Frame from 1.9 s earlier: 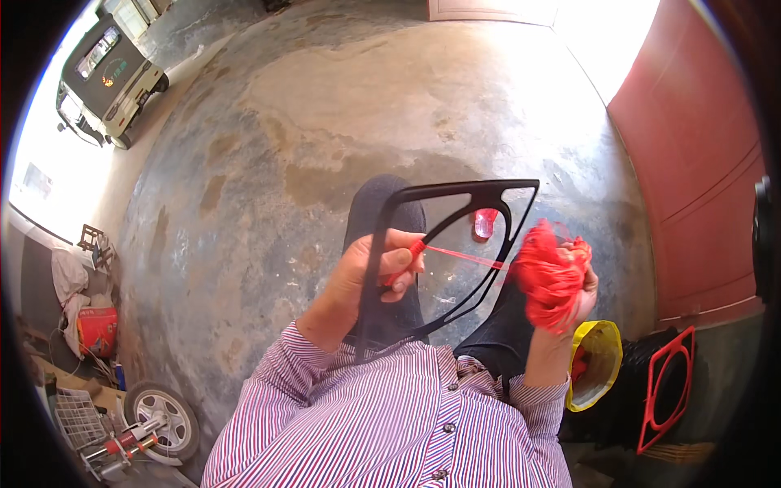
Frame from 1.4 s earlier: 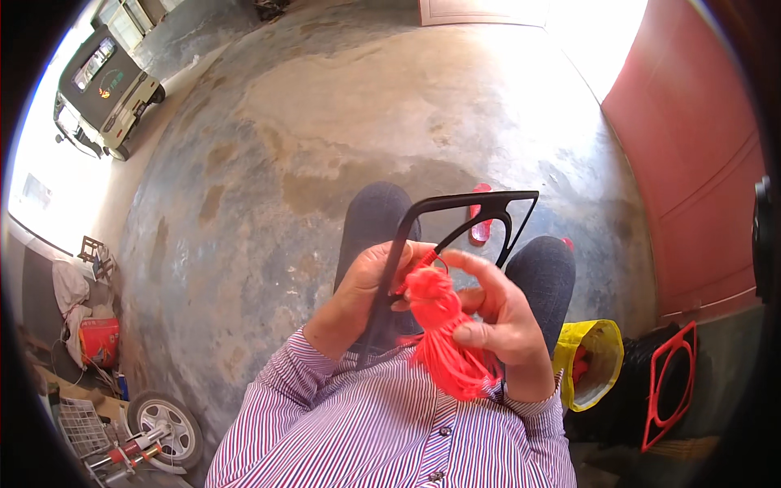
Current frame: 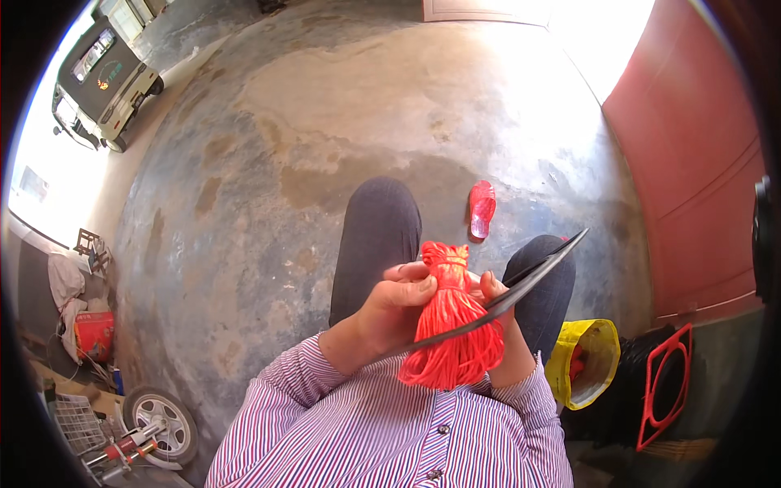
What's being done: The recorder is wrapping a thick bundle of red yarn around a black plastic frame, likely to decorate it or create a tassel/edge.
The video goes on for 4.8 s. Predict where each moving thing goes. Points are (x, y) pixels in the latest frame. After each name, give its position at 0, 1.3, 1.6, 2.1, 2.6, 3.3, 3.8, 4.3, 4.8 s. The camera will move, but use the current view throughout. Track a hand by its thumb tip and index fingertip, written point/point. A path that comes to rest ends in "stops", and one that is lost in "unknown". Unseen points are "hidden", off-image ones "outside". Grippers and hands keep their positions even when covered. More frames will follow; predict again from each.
black plastic frame: (498, 307) (438, 246) (433, 245) (438, 242) (455, 244) (491, 307) (464, 264) (463, 264) (441, 249)
bundle of red yarn: (449, 320) (495, 350) (508, 346) (493, 289) (447, 286) (477, 237) (497, 295) (499, 310) (530, 237)
left hand: (421, 280)/(459, 270) (402, 255)/(420, 232) (397, 254)/(410, 231) (404, 250)/(422, 238) (420, 260)/(447, 267) (411, 263)/(472, 305) (440, 285)/(456, 258) (437, 280)/(448, 260) (399, 248)/(413, 243)
right hand: (485, 274)/(422, 264) (512, 353)/(492, 318) (547, 332)/(502, 323) (523, 275)/(499, 241) (490, 268)/(485, 259) (514, 239)/(484, 222) (556, 282)/(523, 256) (549, 277)/(514, 268) (577, 249)/(561, 234)

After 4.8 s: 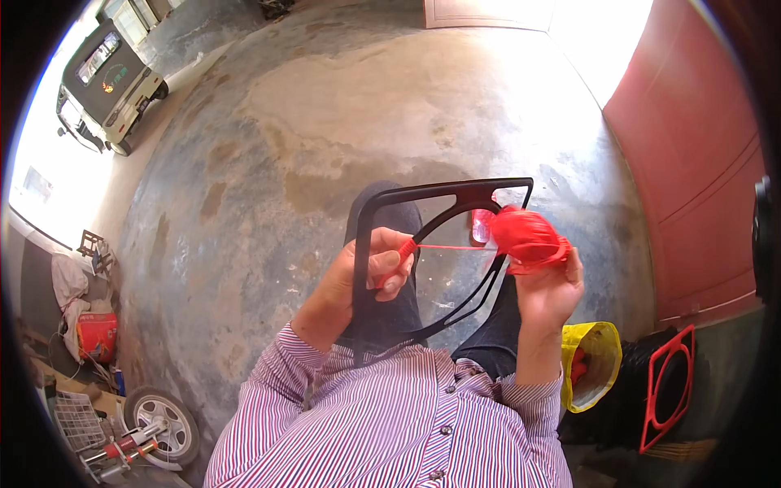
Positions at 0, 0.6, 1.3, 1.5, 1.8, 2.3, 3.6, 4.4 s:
black plastic frame: (439, 250) (444, 238) (450, 246) (486, 286) (494, 313) (452, 258) (446, 240) (502, 305)
bundle of red yarn: (527, 239) (453, 299) (447, 269) (458, 295) (485, 261) (491, 314) (472, 302) (468, 313)
left hand: (399, 250)/(413, 245) (410, 238)/(442, 252) (431, 270)/(454, 256) (426, 285)/(461, 276) (423, 275)/(471, 301) (428, 265)/(443, 261) (412, 238)/(443, 254) (433, 275)/(480, 278)
right hand: (574, 250)/(558, 236) (463, 296)/(476, 234) (489, 268)/(485, 259) (496, 266)/(466, 260) (516, 252)/(480, 234) (500, 332)/(493, 290) (478, 302)/(485, 244) (501, 257)/(446, 253)

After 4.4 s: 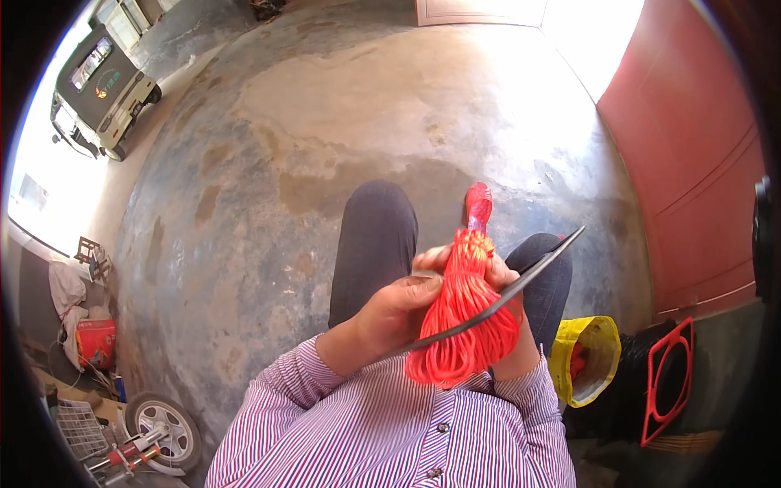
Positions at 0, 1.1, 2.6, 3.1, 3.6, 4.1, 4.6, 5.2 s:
black plastic frame: (498, 303) (433, 249) (448, 245) (495, 299) (431, 249) (403, 248) stops
bundle of red yarn: (464, 311) (503, 320) (431, 284) (458, 298) (524, 315) (524, 353) (537, 342) (536, 338)
left hand: (427, 274)/(475, 275) (400, 257)/(418, 240) (407, 260)/(438, 252) (411, 256)/(459, 269) (381, 247)/(413, 241) (357, 243)/(377, 214) (362, 241)/(376, 222) (365, 222)/(384, 255)
right hand: (496, 254)/(440, 250) (544, 301)/(510, 277) (500, 266)/(486, 257) (487, 251)/(430, 241) (561, 293)/(526, 282) (573, 332)/(532, 319) (586, 298)/(546, 303) (576, 290)/(542, 300)

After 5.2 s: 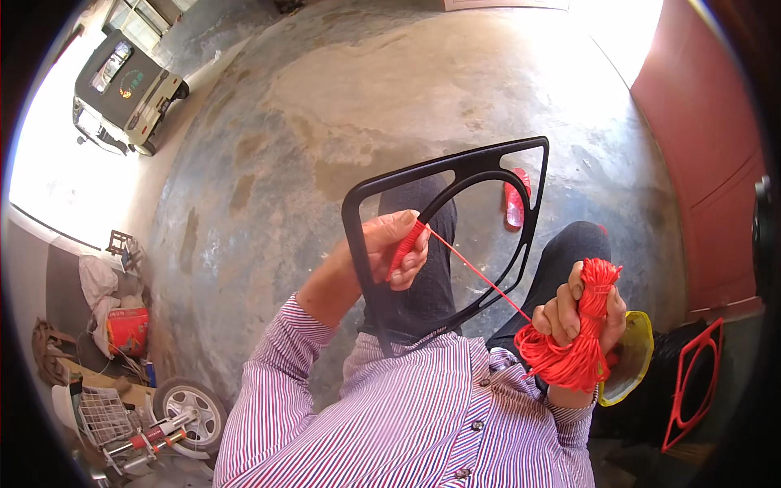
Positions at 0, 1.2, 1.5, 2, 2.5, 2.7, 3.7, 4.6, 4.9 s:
black plastic frame: (447, 237) (511, 249) (550, 302) (496, 247) (440, 227) (432, 227) (485, 224) (518, 274) (481, 235)
bundle of red yarn: (576, 332) (488, 278) (504, 308) (565, 296) (595, 335) (596, 333) (480, 293) (510, 242) (572, 302)
left hand: (404, 206)/(423, 241) (447, 250)/(496, 250) (469, 257)/(512, 262) (436, 230)/(487, 251) (395, 222)/(411, 198) (387, 224)/(400, 193) (426, 217)/(473, 229) (427, 237)/(501, 270) (433, 239)/(467, 239)
right hand: (618, 283)/(583, 292) (555, 248)/(535, 249) (543, 246)/(474, 235) (605, 254)/(569, 247) (655, 293)/(608, 300) (658, 294)/(610, 300) (490, 281)/(502, 249) (564, 245)/(531, 226) (612, 286)/(581, 250)

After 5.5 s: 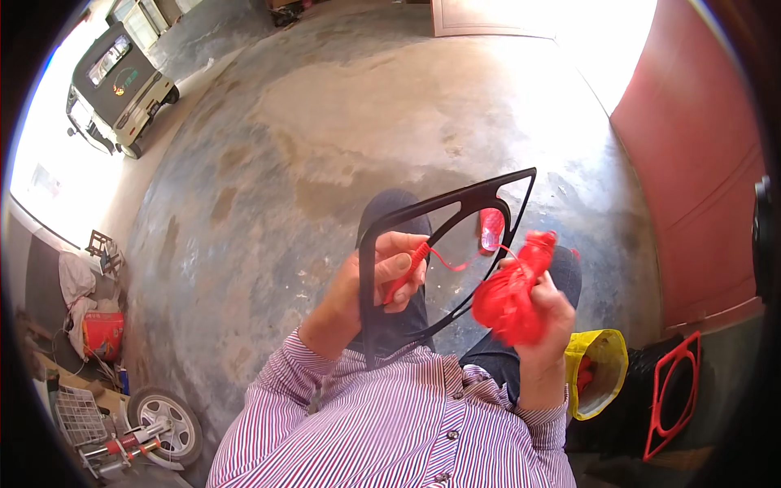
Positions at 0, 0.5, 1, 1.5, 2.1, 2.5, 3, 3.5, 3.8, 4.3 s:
black plastic frame: (442, 248) (464, 252) (513, 315) (483, 276) (464, 267) (450, 263) (449, 260) (467, 248) (467, 250) (509, 312)
bundle of red yarn: (515, 293) (460, 282) (475, 323) (504, 299) (523, 297) (550, 271) (557, 304) (467, 304) (454, 283) (475, 289)
left hand: (405, 255)/(425, 240) (446, 269)/(463, 265) (436, 288)/(480, 291) (417, 260)/(466, 282) (436, 283)/(456, 258) (414, 268)/(437, 251) (411, 263)/(431, 247) (413, 243)/(461, 264) (441, 277)/(466, 267) (426, 271)/(478, 290)
right hand: (548, 279)/(521, 251) (469, 281)/(484, 258) (505, 271)/(451, 259) (545, 283)/(519, 264) (581, 294)/(549, 268) (600, 273)/(582, 253) (587, 263)/(563, 260) (482, 306)/(486, 260) (483, 286)/(479, 262) (514, 258)/(483, 245)

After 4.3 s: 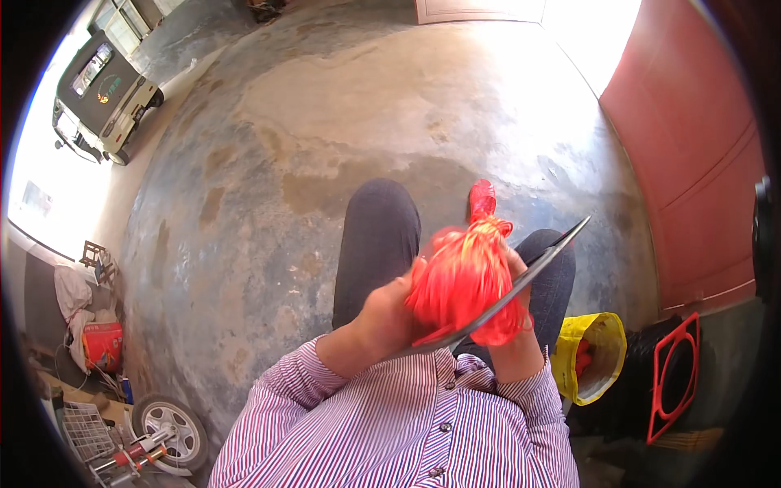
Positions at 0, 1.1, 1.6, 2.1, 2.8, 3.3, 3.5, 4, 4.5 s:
black plastic frame: (503, 301) (448, 250) (441, 242) (458, 240) (504, 298) (478, 271) (448, 246) (431, 243) (434, 246)
bundle of red yarn: (466, 278) (510, 320) (491, 286) (445, 278) (465, 310) (477, 246) (496, 288) (499, 301) (496, 313)
left hand: (413, 262)/(469, 280) (420, 266)/(443, 234) (402, 251)/(427, 233) (432, 267)/(452, 260) (430, 285)/(464, 263) (395, 243)/(467, 274) (365, 223)/(442, 244) (397, 255)/(418, 229) (402, 254)/(423, 220)
right hand: (506, 244)/(472, 231) (557, 314)/(501, 286) (519, 286)/(501, 243) (486, 275)/(489, 257) (502, 254)/(448, 254) (520, 239)/(484, 215) (530, 270)/(498, 243) (549, 281)/(508, 256) (544, 287)/(501, 269)

